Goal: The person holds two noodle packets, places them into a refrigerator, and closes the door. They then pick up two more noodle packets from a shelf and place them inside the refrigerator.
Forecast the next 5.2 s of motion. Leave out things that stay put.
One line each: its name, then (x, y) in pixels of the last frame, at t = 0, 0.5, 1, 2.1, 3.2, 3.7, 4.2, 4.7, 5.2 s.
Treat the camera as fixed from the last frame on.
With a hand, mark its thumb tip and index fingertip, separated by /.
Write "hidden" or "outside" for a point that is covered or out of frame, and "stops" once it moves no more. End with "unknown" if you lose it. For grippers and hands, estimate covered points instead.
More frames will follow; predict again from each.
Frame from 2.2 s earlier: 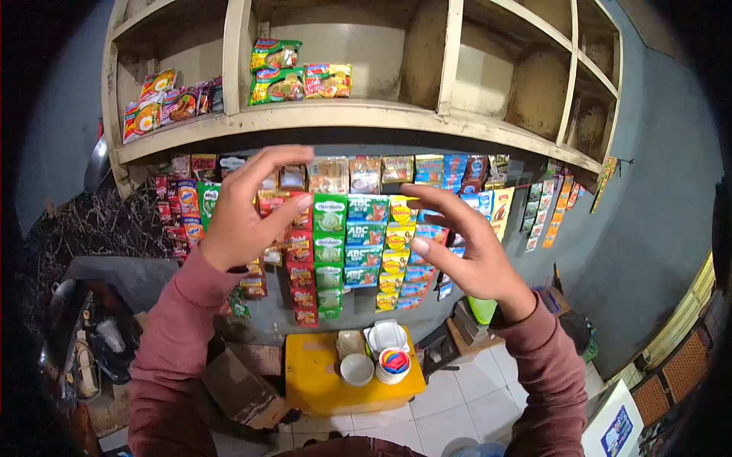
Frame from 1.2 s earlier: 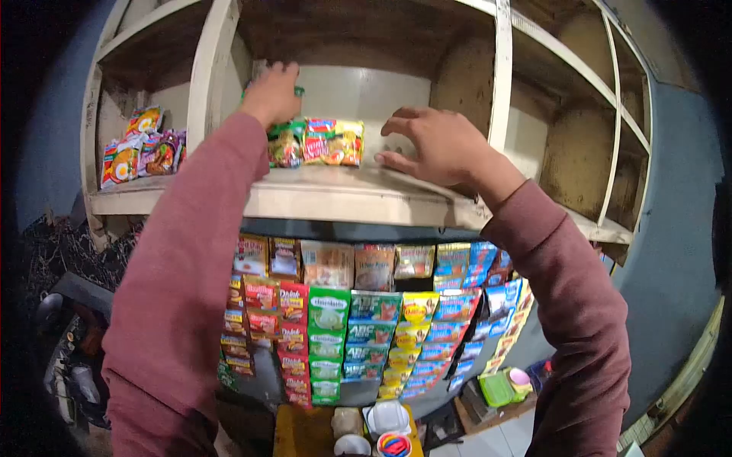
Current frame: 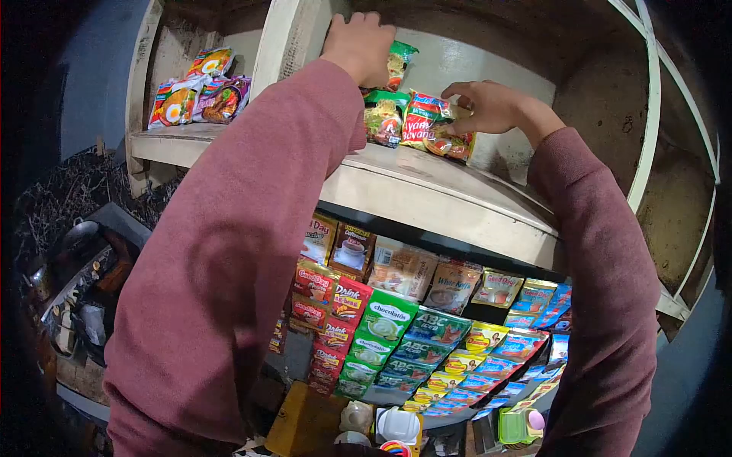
green noodle packet: (396, 65) (403, 64) (341, 11) (308, 357) outside outside outside outside hidden
yellow and red noodle packet: (439, 127) (442, 125) (445, 113) (514, 434) outside outside outside outside outside
left hand: (370, 71)/(386, 31) (379, 61)/(397, 38) (415, 56)/(418, 28) (329, 384)/(308, 340) outside unknown
right hand: (452, 133)/(448, 98) (461, 131)/(453, 98) (479, 122)/(479, 100) (541, 432)/(552, 404) outside outside outside outside outside

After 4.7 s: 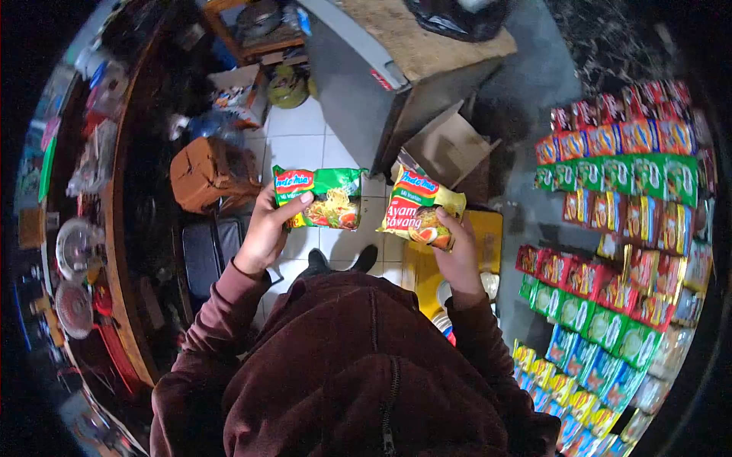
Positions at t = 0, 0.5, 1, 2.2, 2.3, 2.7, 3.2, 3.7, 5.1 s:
green noodle packet: (319, 198) (236, 178) (152, 130) (209, 27) (213, 22) (226, 2) outside outside (286, 3)
yellow and red noodle packet: (422, 209) (334, 155) (227, 93) (283, 7) (284, 5) outside (310, 3) (329, 16) (259, 47)
left hand: (307, 196)/(307, 179) (220, 177)/(224, 167) (142, 129)/(148, 124) (197, 22)/(204, 25) (202, 17)/(209, 19) outside outside outside outside
right hand: (424, 235)/(432, 206) (351, 149)/(347, 138) (235, 87)/(241, 80) outside outside outside outside/(320, 2) (339, 14)/(339, 17) (253, 51)/(266, 53)

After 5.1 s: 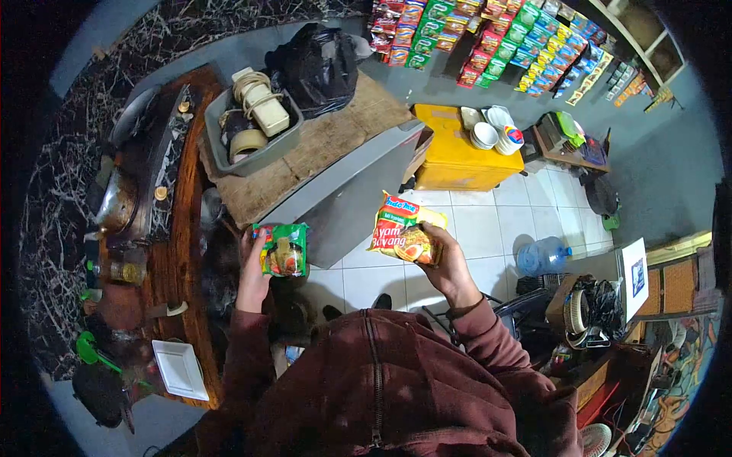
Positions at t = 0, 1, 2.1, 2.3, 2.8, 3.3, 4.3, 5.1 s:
green noodle packet: (281, 249) (287, 250) (306, 276) (314, 271) (338, 257) (361, 250) (344, 181) (343, 171)
yellow and red noodle packet: (407, 230) (398, 257) (396, 271) (405, 274) (432, 267) (444, 252) (413, 242) (412, 245)
gray refrigerator door: (349, 192) (347, 198) (401, 204) (421, 204) (465, 219) stops
left hand: (261, 233)/(262, 225) (265, 235)/(262, 224) (279, 255)/(295, 254) (285, 252)/(300, 249) (323, 246)/(329, 236) (359, 240)/(360, 235) (356, 198)/(352, 187) (310, 203)/(308, 192)
right hand: (429, 222)/(415, 220) (422, 255)/(408, 248) (419, 275)/(408, 266) (427, 279)/(419, 268) (454, 268)/(442, 260) (460, 250)/(450, 246) (418, 239)/(417, 234) (418, 241)/(417, 236)

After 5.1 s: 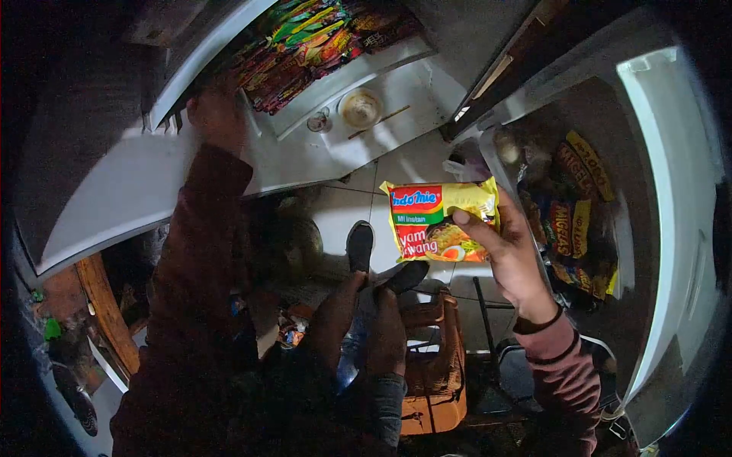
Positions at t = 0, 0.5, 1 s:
yellow and red noodle packet: (441, 221) (440, 174) (365, 11)
left hand: (233, 92)/(229, 73) (382, 164)/(376, 132) (382, 36)/(369, 15)
right hand: (460, 216)/(463, 192) (470, 163)/(465, 153) (472, 163)/(468, 131)

